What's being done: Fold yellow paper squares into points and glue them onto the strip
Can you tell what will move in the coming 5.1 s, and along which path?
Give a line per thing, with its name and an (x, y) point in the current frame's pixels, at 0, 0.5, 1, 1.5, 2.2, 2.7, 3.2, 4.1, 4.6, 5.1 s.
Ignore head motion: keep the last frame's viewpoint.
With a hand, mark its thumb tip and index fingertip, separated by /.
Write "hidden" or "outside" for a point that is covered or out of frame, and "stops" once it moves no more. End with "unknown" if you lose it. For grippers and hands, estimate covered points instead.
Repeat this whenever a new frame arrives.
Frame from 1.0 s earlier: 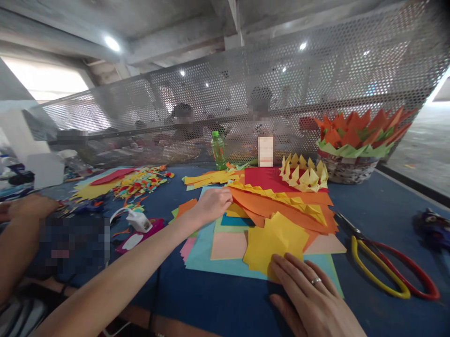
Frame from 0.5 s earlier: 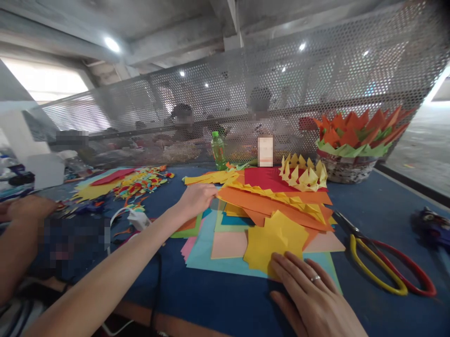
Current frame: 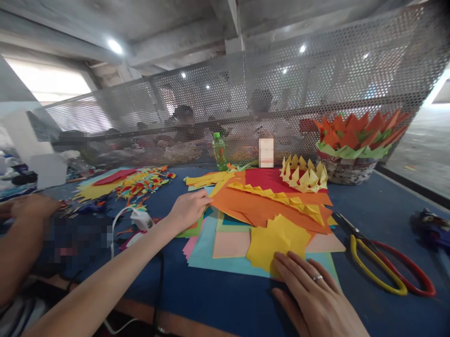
large yellow paper sheet: (224, 187) (221, 213) (221, 218) (218, 212) (210, 188) (211, 198) (214, 195) (214, 198) (167, 180) hidden
large orange paper sheets: (260, 208) (260, 208) (261, 209) (259, 206) (258, 205) (257, 206) (260, 209) (258, 203) (260, 201) (246, 203)
left hand: (211, 207)/(210, 201) (220, 217)/(219, 212) (215, 197)/(215, 197) (219, 189)/(216, 188) (214, 169)/(210, 167) (213, 174)/(209, 172) (220, 174)/(217, 173) (216, 190)/(215, 188) (130, 176)/(129, 157) unknown
right hand: (279, 289)/(275, 262) (281, 286)/(277, 260) (282, 285)/(277, 260) (281, 286)/(276, 259) (282, 286)/(277, 260) (266, 265)/(261, 237) (218, 204)/(222, 194) (230, 203)/(235, 195) (230, 204)/(234, 196) (236, 217)/(238, 205)

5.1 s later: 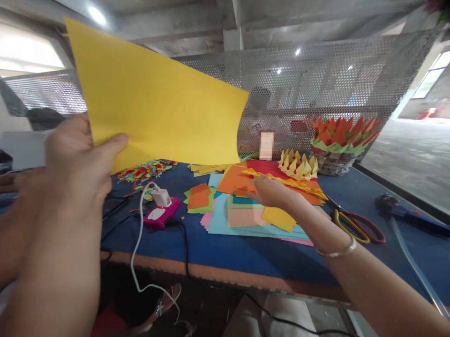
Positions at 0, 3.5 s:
large orange paper sheets: (257, 183) (281, 183)
right hand: (246, 195)/(247, 186) (320, 250)/(309, 239)

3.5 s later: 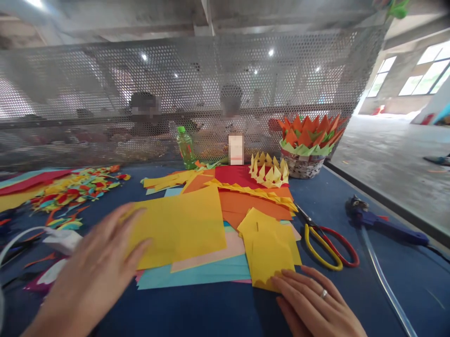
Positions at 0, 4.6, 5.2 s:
large yellow paper sheet: (179, 227) (162, 230) (159, 230)
small yellow paper square: (271, 260) (279, 239) (282, 246)
left hand: (158, 240)/(160, 215) (185, 280)/(195, 250) (186, 263)/(191, 249)
right hand: (287, 297)/(273, 281) (282, 241)/(286, 221) (291, 240)/(289, 223)

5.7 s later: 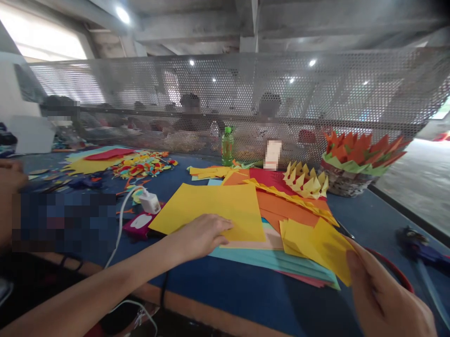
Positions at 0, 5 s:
large yellow paper sheet: (212, 210) (238, 267)
small yellow paper square: (333, 249) outside
right hand: (350, 263)/(342, 240) (319, 319)/(321, 280)

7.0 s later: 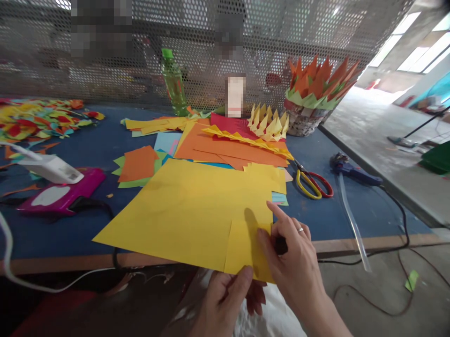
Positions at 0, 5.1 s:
large yellow paper sheet: (199, 212) (205, 231)
small yellow paper square: (247, 248) (225, 310)
scissors with yellow and red handles: (307, 180) (299, 327)
left hand: (254, 266)/(263, 301) (234, 288)/(237, 284)
right hand: (268, 231)/(269, 205) (281, 332)/outside

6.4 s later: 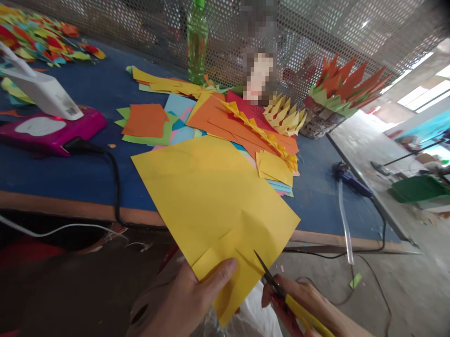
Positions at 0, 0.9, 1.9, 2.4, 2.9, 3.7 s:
large yellow paper sheet: (212, 201) (212, 201) (217, 203) (221, 203) (221, 203) (228, 205)
scissors with yellow and red handles: (283, 295) (283, 293) (282, 293) (278, 288) (276, 286) (273, 282)
left hand: (242, 257)/(236, 263) (239, 257)/(235, 265) (241, 257)/(240, 261) (244, 259)/(246, 270) (242, 258)/(243, 259) (245, 265)/(246, 256)
right hand: outside/(266, 310) (294, 316)/(268, 316) (283, 330)/(267, 311) (288, 317)/(261, 308) unknown

